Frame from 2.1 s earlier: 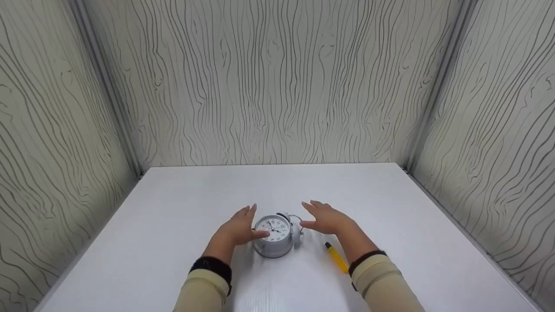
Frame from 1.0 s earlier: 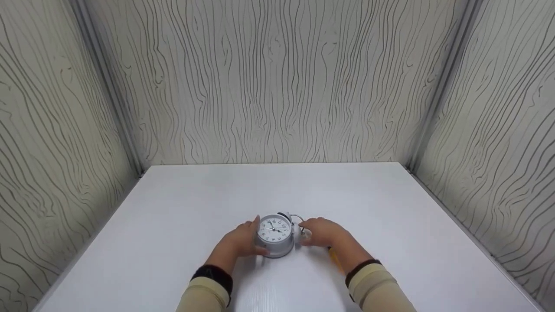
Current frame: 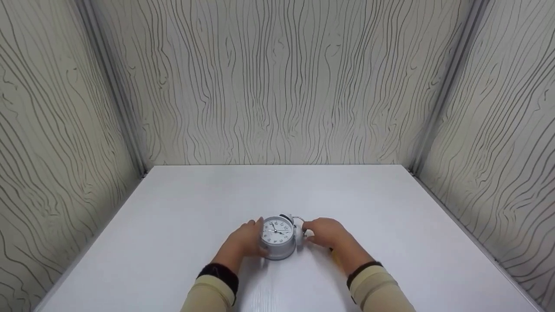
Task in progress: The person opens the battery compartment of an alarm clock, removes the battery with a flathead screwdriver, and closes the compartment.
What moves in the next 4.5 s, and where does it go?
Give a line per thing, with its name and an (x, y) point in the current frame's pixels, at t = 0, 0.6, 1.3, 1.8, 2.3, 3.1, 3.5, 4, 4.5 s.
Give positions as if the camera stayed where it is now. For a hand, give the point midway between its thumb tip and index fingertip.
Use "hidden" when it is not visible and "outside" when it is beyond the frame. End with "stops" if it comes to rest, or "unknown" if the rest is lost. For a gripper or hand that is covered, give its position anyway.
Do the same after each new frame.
white twin-bell alarm clock: (280, 237) (282, 238) (288, 236) (292, 232) (291, 230) (291, 222) (294, 223) stops
left hand: (273, 243) (274, 243) (282, 243) (288, 241) (289, 241) (292, 237) (295, 239) stops
right hand: (312, 244) (314, 246) (317, 246) (319, 240) (311, 236) (311, 227) (314, 228) (316, 224) (314, 212)

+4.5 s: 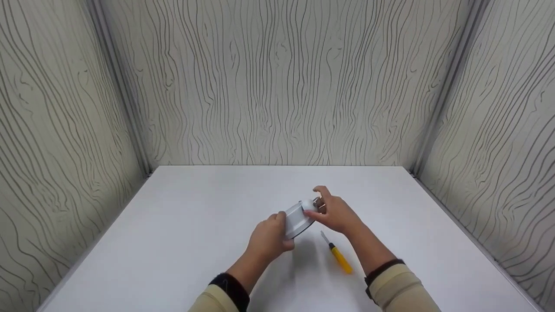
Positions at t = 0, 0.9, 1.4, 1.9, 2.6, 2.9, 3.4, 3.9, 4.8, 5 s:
white twin-bell alarm clock: (297, 219) (296, 214) (301, 214) (301, 214) (303, 215) (303, 220) (303, 229) (300, 235) (298, 247) (298, 248)
small black battery cover: hidden hidden (307, 231) (307, 231) (304, 231) (305, 233) (304, 241) (300, 246) (299, 257) (299, 257)
left hand: (297, 237) (296, 225) (298, 224) (297, 223) (295, 221) (291, 223) (295, 241) (290, 241) (288, 254) (288, 254)
right hand: (314, 210) (324, 204) (320, 213) (319, 216) (322, 218) (323, 221) (322, 229) (319, 234) (316, 245) (316, 245)

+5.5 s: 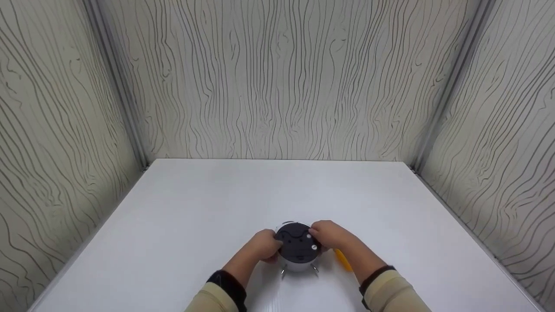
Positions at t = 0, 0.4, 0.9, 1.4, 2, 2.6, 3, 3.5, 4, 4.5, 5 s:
right hand: (317, 243) (317, 238) (303, 248) (303, 252) (300, 254) (300, 256) (301, 258) (303, 262) (307, 260) (307, 257) (313, 253)

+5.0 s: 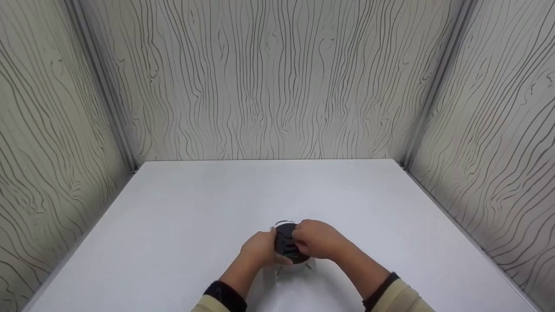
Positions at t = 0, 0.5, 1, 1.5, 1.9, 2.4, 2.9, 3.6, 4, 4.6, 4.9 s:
small black battery cover: (294, 244) (311, 233) (325, 227) (331, 226) (335, 233) (335, 238) (332, 239) hidden hidden hidden hidden
right hand: (308, 252) (323, 241) (337, 237) (342, 236) (345, 242) (344, 247) (342, 250) (338, 249) (335, 253) (337, 255) (338, 249)

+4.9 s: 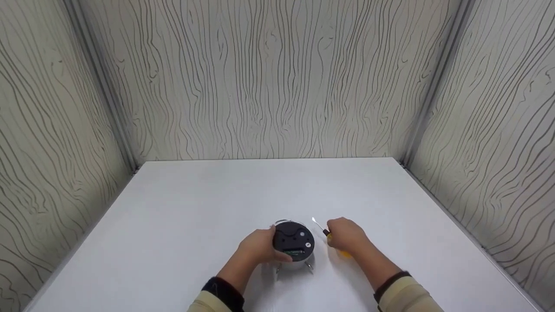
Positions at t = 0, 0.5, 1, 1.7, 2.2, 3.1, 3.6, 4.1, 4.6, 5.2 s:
yellow-handled flathead screwdriver: (331, 238) (329, 229) (316, 224) (303, 221) (297, 219) (285, 221) (276, 222) (270, 229) (261, 236) (255, 239)
left hand: (289, 250) (285, 247) (295, 236) (307, 231) (306, 228) (292, 234) (281, 236) (273, 243) (264, 250) (258, 252)
right hand: (337, 246) (333, 237) (320, 232) (309, 227) (305, 225) (308, 228) (313, 237) (310, 243) stops

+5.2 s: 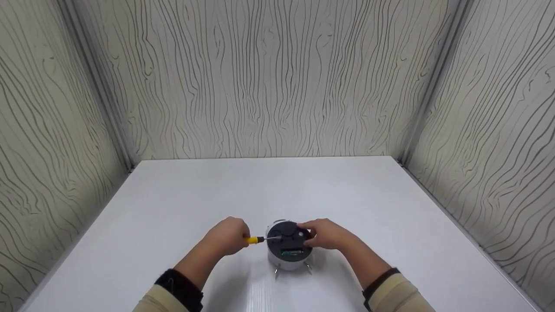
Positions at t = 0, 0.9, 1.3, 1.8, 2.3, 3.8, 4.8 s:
yellow-handled flathead screwdriver: (252, 240) (258, 240) (261, 241) (268, 241) (273, 242) (254, 248) (258, 262)
left hand: (255, 253) (261, 251) (263, 250) (269, 248) (273, 247) (260, 258) (263, 272)

